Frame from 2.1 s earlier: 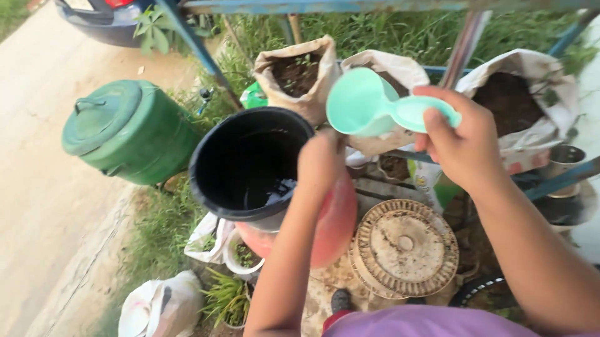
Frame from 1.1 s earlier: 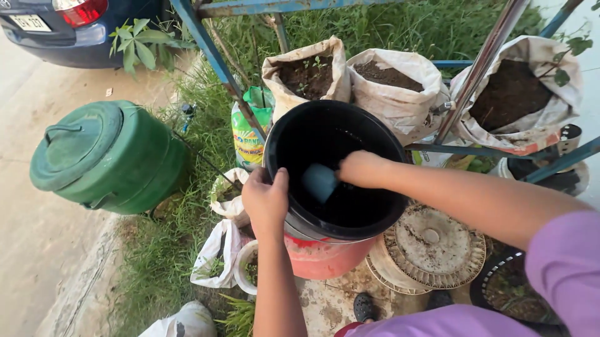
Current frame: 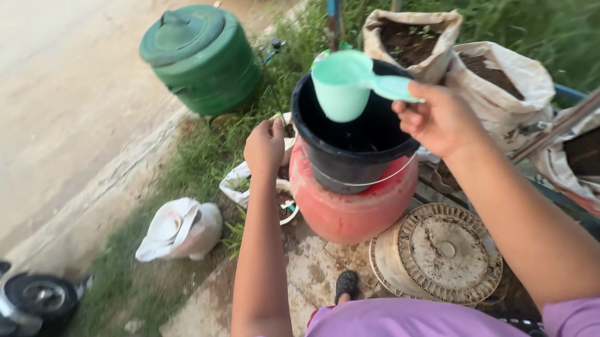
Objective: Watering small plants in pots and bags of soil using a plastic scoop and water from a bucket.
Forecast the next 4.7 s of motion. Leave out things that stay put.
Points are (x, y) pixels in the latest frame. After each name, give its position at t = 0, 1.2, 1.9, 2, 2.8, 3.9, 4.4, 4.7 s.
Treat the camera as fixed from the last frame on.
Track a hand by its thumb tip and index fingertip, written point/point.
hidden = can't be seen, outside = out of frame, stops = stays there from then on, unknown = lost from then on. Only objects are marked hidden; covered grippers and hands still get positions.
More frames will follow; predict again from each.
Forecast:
mint green plastic scoop: (352, 86) (261, 196) (273, 185) (273, 183) (273, 174) (216, 230) (211, 232) (208, 226)
left hand: (279, 121)/(275, 126) (240, 179)/(255, 174) (273, 183)/(277, 185) (274, 180)/(275, 184) (256, 168)/(265, 178) (223, 244)/(228, 246) (211, 257)/(206, 257) (208, 251)/(204, 252)
right hand: (414, 86)/(402, 90) (277, 219)/(277, 220) (287, 202)/(285, 202) (288, 198)/(286, 198) (293, 187)/(289, 187) (250, 231)/(251, 230) (255, 231)/(252, 233) (245, 231)/(247, 240)

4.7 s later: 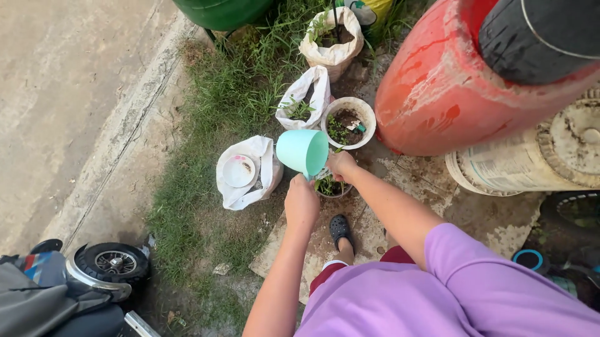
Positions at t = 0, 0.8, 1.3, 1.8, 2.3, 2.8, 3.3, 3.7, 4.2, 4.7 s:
mint green plastic scoop: (303, 154) (315, 161) (310, 159) (319, 154) (302, 154) (449, 157) outside outside outside (579, 14)
black plastic bucket: (544, 39) (544, 39) (544, 39) (544, 39) (544, 39) (544, 39) (544, 39) (544, 39) outside outside
left hand: (312, 183)/(306, 185) (321, 190)/(314, 191) (318, 190)/(310, 189) (317, 189)/(312, 187) (313, 173)/(315, 175) (447, 179)/(450, 182) (523, 53)/(496, 66) outside outside outside
right hand: (324, 157)/(328, 166) (327, 164)/(327, 170) (337, 160)/(332, 164) (330, 153)/(327, 160) (362, 175)/(362, 156) (448, 206)/(439, 204) outside outside outside outside

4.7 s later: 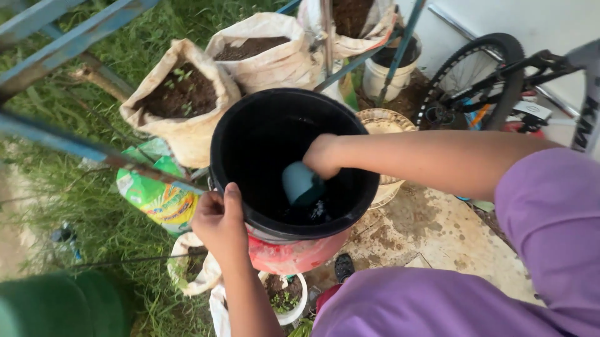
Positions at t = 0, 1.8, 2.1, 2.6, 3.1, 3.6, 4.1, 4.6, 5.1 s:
mint green plastic scoop: (302, 183) (542, 158) (563, 176) (545, 134) (542, 115) (555, 96) (562, 81) (533, 49) (506, 27)
left hand: (231, 186)/(230, 209) (430, 140)/(418, 135) (508, 152)/(490, 154) (505, 144)/(495, 149) (502, 130)/(498, 126) (472, 123)/(468, 123) (476, 116)/(475, 118) (466, 83)/(466, 87) (447, 33)/(444, 40)
right hand: (325, 172)/(325, 170) (592, 189)/(562, 198) outside (594, 167)/(576, 175) (574, 136)/(559, 142) (589, 116)/(577, 122) (597, 98)/(584, 104) (558, 63)/(555, 69) (533, 33)/(529, 41)

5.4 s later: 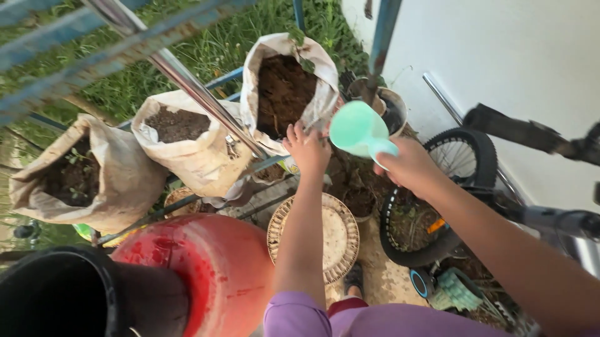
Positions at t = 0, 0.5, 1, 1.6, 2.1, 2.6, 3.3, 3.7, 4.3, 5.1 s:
mint green plastic scoop: (361, 132) (300, 84) (296, 76) (311, 84) (326, 114) (251, 210) (107, 208) (23, 213) (32, 181) (43, 149)
left hand: (322, 139)/(318, 133) (294, 104)/(291, 104) (280, 101)/(286, 111) (295, 113)/(294, 112) (276, 155)/(275, 147) (243, 214)/(240, 209) (145, 207)/(164, 203) (53, 222)/(73, 216) (76, 190)/(73, 193) (43, 161)/(66, 159)
right hand: (378, 156)/(376, 159) (316, 103)/(323, 102) (312, 89)/(318, 85) (322, 92)/(329, 86) (347, 120)/(343, 120) (277, 211)/(268, 196) (144, 203)/(141, 193) (90, 198)/(84, 194) (125, 162)/(123, 162) (131, 186)/(133, 196)

